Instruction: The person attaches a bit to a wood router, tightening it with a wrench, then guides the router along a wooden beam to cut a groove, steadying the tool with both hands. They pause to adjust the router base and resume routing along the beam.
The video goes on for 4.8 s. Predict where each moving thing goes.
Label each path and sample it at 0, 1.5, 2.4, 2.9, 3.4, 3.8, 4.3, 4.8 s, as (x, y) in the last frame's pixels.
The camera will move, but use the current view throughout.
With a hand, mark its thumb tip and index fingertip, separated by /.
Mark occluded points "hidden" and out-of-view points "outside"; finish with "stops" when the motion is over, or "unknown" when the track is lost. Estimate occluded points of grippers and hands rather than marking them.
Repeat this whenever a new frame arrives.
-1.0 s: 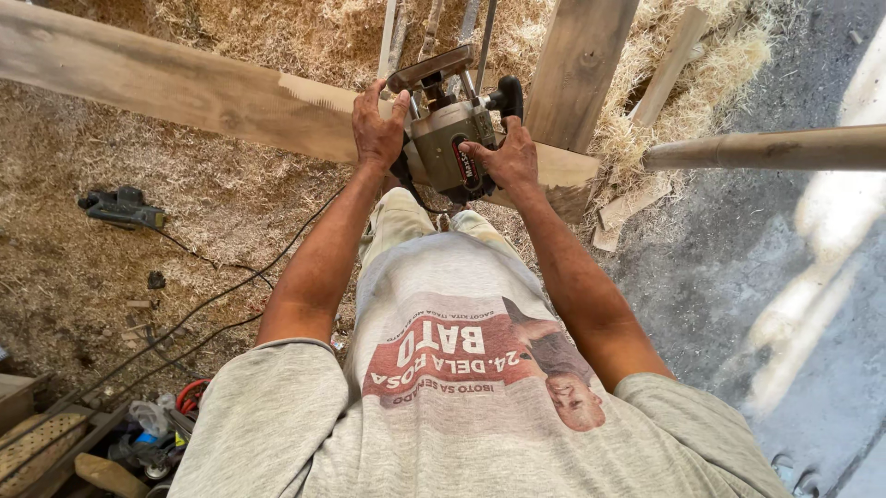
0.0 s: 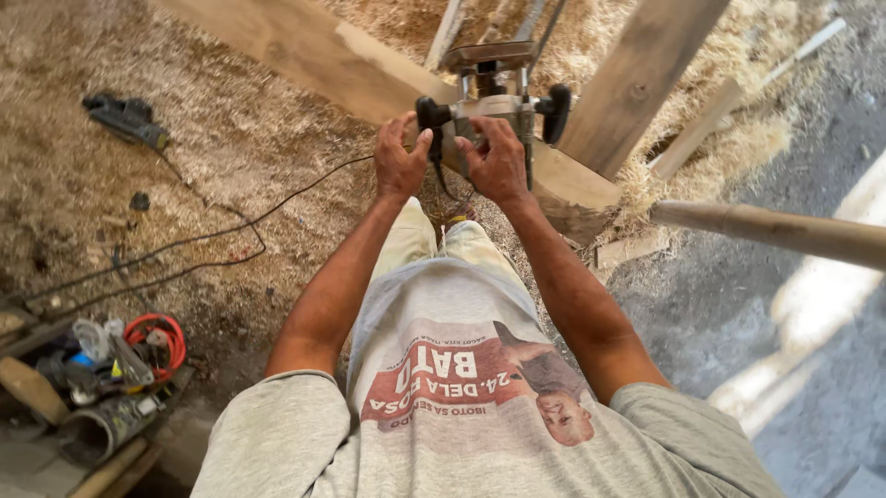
left hand: (432, 123)/(413, 101) (81, 437)/(94, 426) outside outside outside outside outside outside
right hand: (449, 130)/(469, 104) (34, 449)/(39, 441) outside outside outside outside outside outside

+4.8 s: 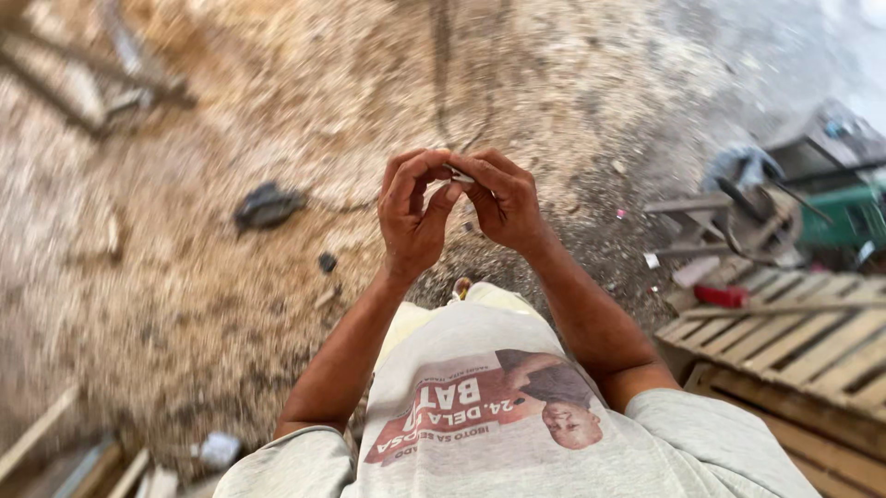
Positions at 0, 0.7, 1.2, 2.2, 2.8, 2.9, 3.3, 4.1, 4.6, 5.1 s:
small silver open-end wrench: (461, 178) (657, 63) outside outside hidden hidden hidden hidden outside outside
left hand: (453, 188)/(444, 158) (659, 47)/(654, 49) outside outside outside outside outside outside outside outside
right hand: (466, 179)/(450, 155) (660, 63)/(658, 76) outside outside outside outside outside outside outside outside

